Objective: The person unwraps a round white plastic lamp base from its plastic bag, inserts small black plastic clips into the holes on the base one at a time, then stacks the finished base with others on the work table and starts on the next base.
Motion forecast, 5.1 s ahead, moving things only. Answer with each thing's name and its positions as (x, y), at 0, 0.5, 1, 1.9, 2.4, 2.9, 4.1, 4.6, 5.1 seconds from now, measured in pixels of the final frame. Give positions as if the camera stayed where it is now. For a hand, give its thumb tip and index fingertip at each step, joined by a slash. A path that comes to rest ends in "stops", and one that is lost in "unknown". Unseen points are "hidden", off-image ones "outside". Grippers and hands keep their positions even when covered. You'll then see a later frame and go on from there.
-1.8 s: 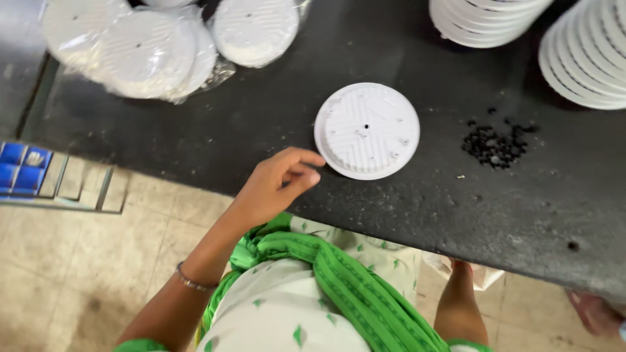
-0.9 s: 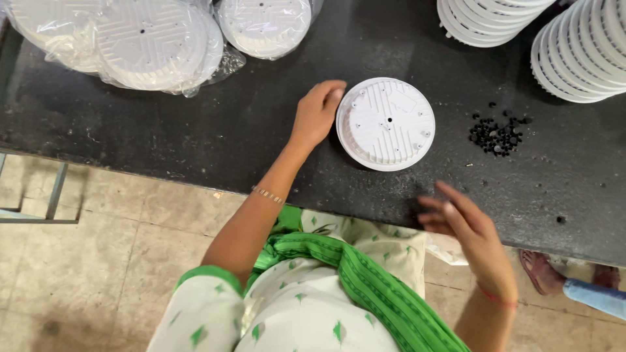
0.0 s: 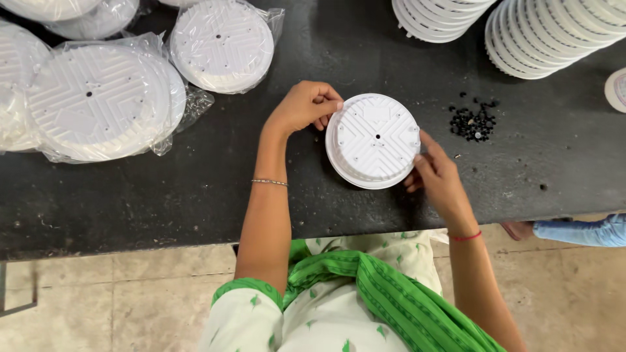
round white plastic lamp base: (376, 139) (362, 140) (360, 139) (357, 138) (355, 136) (355, 135) (356, 136) (351, 139) (347, 136)
small black plastic clip: hidden hidden hidden (456, 150) (382, 131) (356, 133) (360, 134) (356, 134) (351, 135)
left hand: (339, 104)/(339, 105) (341, 99)/(344, 94) (335, 97)/(340, 95) (337, 95)/(340, 92) (341, 92)/(345, 91) (344, 92)/(348, 91) (345, 91)/(348, 89) (340, 98)/(343, 95) (333, 94)/(336, 91)
right hand: (416, 157)/(416, 132) (411, 148)/(410, 134) (462, 147)/(465, 140) (459, 153)/(463, 147) (396, 138)/(396, 127) (369, 137)/(367, 131) (369, 137)/(357, 76) (365, 143)/(348, 86) (358, 129)/(357, 73)

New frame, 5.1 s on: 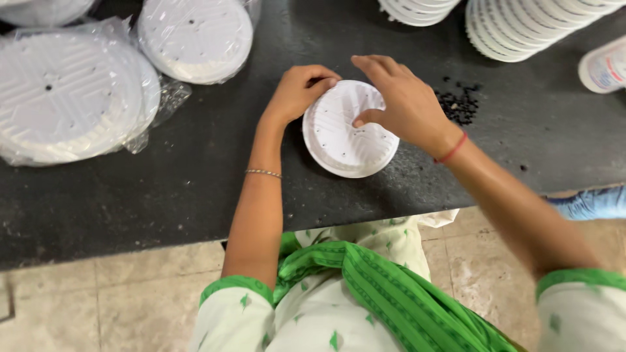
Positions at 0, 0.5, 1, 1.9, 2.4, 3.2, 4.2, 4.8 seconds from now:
right hand: (363, 118)/(362, 61) (443, 146)/(448, 141) (434, 140)/(440, 138) (397, 117)/(398, 109) (398, 117)/(398, 109) (401, 122)/(398, 114) (396, 120)/(400, 117) (395, 115)/(395, 108)

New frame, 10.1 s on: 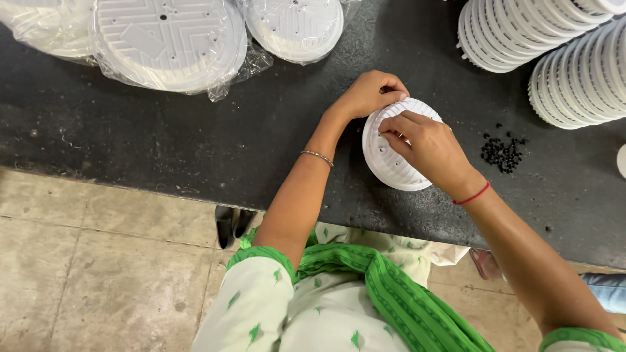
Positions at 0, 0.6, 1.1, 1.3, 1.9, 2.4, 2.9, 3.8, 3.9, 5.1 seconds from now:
right hand: (385, 139)/(384, 132) (385, 139)/(385, 130) (388, 142)/(386, 136) (388, 141)/(385, 136) (387, 140)/(384, 134) (386, 140)/(385, 130) (386, 142)/(384, 134) (388, 154)/(387, 146) (389, 154)/(387, 147) (376, 153)/(379, 148)

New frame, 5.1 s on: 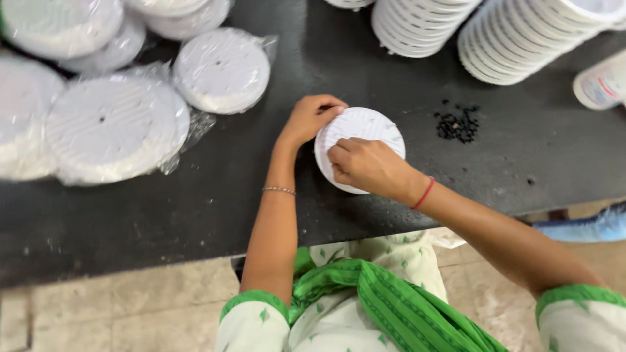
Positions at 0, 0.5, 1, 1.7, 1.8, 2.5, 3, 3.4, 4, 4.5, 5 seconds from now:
round white plastic lamp base: (361, 148) (354, 150) (346, 147) (349, 148) (358, 151) (379, 168) (500, 132) (546, 123) (535, 124) stops
small black plastic clip: hidden (361, 145) (361, 145) (361, 145) (361, 145) (399, 161) (547, 127) hidden hidden hidden hidden
left hand: (342, 110)/(343, 107) (335, 112)/(337, 111) (326, 109)/(328, 109) (324, 157)/(307, 135) (330, 162)/(312, 137) (331, 166)/(322, 147) (318, 162)/(313, 146) (317, 161)/(313, 147) (319, 158)/(316, 149) (314, 146)/(311, 142) (311, 140)/(308, 137)
right hand: (338, 167)/(339, 161) (424, 179)/(426, 172) (425, 173)/(426, 167) (393, 170)/(389, 156) (393, 168)/(387, 156) (416, 179)/(401, 172) (518, 170)/(514, 156) (523, 157)/(521, 145) (480, 168)/(479, 162) (485, 160)/(486, 156) (469, 146)/(466, 161)

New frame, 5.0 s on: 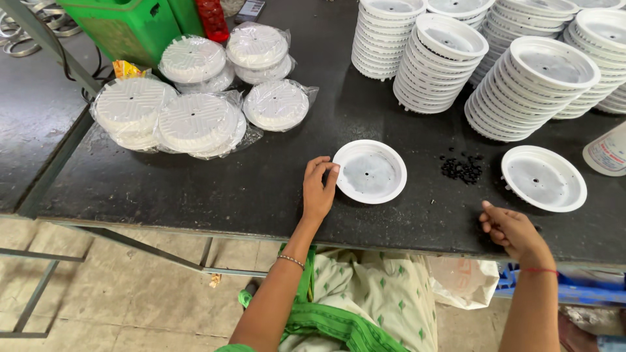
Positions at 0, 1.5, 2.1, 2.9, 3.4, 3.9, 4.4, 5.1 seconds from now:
round white plastic lamp base: (369, 172) (369, 172) (369, 172) (369, 172) (369, 172) (369, 176) (384, 177) (368, 180)
large white lamp base in plastic bag: (197, 122) (197, 122) (197, 122) (197, 119) (207, 111) (227, 112) stops
left hand: (336, 169)/(335, 167) (333, 168)/(334, 163) (337, 176)/(337, 169) (210, 143)/(175, 143) (243, 140)/(215, 127) (340, 122)/(342, 118) (362, 135)/(376, 148) (359, 145)/(358, 149)
right hand: (487, 205)/(485, 219) (497, 206)/(492, 220) (509, 218)/(503, 224) (487, 219)/(489, 224) (444, 232)/(442, 239) (361, 217)/(359, 202) (411, 199)/(406, 193) (447, 174)/(472, 154)

